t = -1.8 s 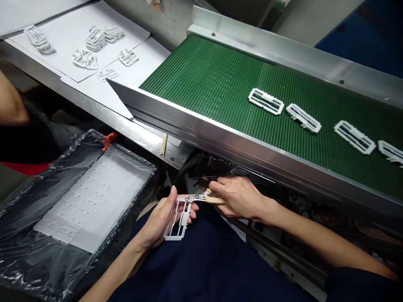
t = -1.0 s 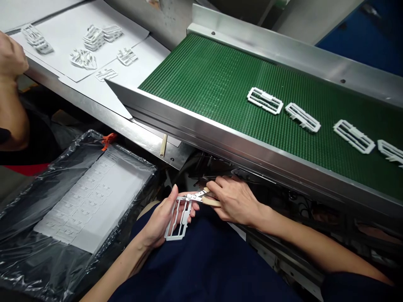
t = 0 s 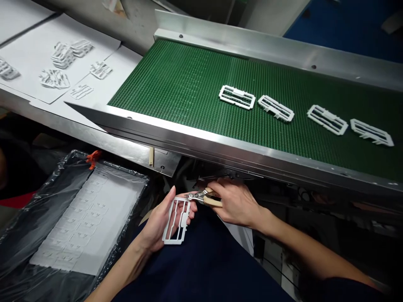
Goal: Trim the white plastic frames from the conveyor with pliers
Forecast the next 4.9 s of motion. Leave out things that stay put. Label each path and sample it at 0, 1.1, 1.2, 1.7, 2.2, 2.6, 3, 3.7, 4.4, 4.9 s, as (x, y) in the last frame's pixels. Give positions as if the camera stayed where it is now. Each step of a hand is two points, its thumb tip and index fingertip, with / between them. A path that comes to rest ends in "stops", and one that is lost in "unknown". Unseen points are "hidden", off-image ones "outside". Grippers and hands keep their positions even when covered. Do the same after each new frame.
pliers with tan handles: (205, 197) (205, 195) (206, 191) (211, 188) (220, 207) (230, 201) (192, 190) (186, 179) (185, 184) (172, 218)
white plastic frame: (176, 221) (175, 221) (175, 221) (152, 173) (164, 134) (176, 91) (122, 250) (124, 260) (118, 232) (111, 236)
white plastic frame: (237, 97) (237, 97) (237, 97) (237, 97) (232, 95) (235, 84) (156, 219) (158, 201) (154, 199) (156, 227)
left hand: (178, 189)/(197, 194) (177, 189)/(195, 195) (176, 190)/(195, 194) (173, 173)/(175, 155) (235, 95)/(230, 88) (232, 85)/(219, 86) (151, 219)/(145, 220) (143, 225)/(148, 226) (135, 215)/(135, 218) (137, 223)/(140, 229)
right hand: (212, 201)/(209, 191) (210, 197)/(210, 194) (208, 195)/(210, 191) (209, 191)/(209, 184) (218, 209)/(216, 204) (222, 203)/(222, 201) (178, 205)/(180, 201) (170, 191)/(176, 190) (170, 195)/(176, 195) (169, 227)/(171, 224)

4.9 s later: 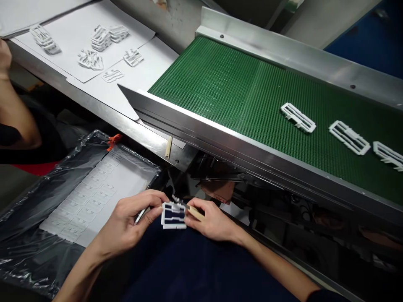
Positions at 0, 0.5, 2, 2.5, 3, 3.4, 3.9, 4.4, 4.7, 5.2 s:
pliers with tan handles: (190, 210) (200, 210) (209, 195) (209, 197) (211, 185) (212, 181) (208, 179) (211, 185) (199, 197) (184, 150)
white plastic frame: (141, 216) (159, 210) (173, 215) (173, 217) (172, 216) (172, 209) (168, 207) (161, 213) (169, 203) (129, 208)
white plastic frame: (174, 216) (179, 226) (180, 213) (180, 216) (184, 207) (192, 194) (188, 193) (191, 191) (186, 191) (128, 202)
left hand: (163, 208)/(166, 214) (177, 211)/(177, 220) (182, 189)/(196, 193) (183, 192)/(198, 205) (185, 184)/(192, 187) (188, 177)/(186, 186) (182, 179)/(179, 186) (174, 184)/(177, 192) (179, 177)/(179, 177) (124, 189)/(128, 190)
right hand: (187, 218)/(188, 215) (217, 215)/(204, 201) (220, 199)/(216, 191) (221, 201)/(217, 195) (207, 193)/(213, 197) (200, 197)/(203, 194) (200, 194)/(201, 192) (199, 196)/(203, 194) (192, 200)/(192, 196) (174, 151)/(181, 152)

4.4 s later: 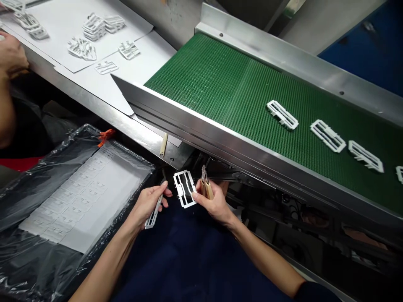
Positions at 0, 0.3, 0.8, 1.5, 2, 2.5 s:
pliers with tan handles: (206, 184) (193, 195) (180, 148) (176, 138) stops
white plastic frame: (154, 211) (163, 201) (120, 207) hidden hidden hidden
white plastic frame: (185, 189) (180, 189) (117, 200) (96, 192) (101, 186) (114, 179)
left hand: (169, 182)/(171, 191) (174, 175)/(174, 175) (115, 187)/(119, 188) (99, 188)/(89, 193) (96, 185)/(97, 187) (112, 174)/(113, 176)
right hand: (193, 194)/(198, 192) (186, 198)/(187, 194) (170, 148)/(177, 150) (172, 147)/(180, 142) (173, 151)/(182, 149) (174, 156)/(180, 156)

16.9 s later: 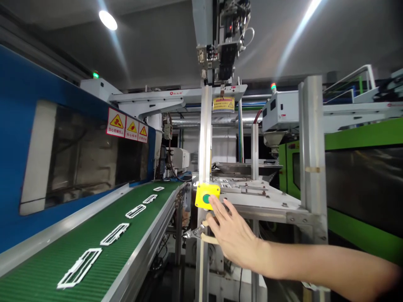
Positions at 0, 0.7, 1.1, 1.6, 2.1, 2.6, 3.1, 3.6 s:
pliers with tan handles: (201, 234) outside hidden hidden hidden hidden hidden hidden
right hand: (218, 241)/(207, 217) outside unknown

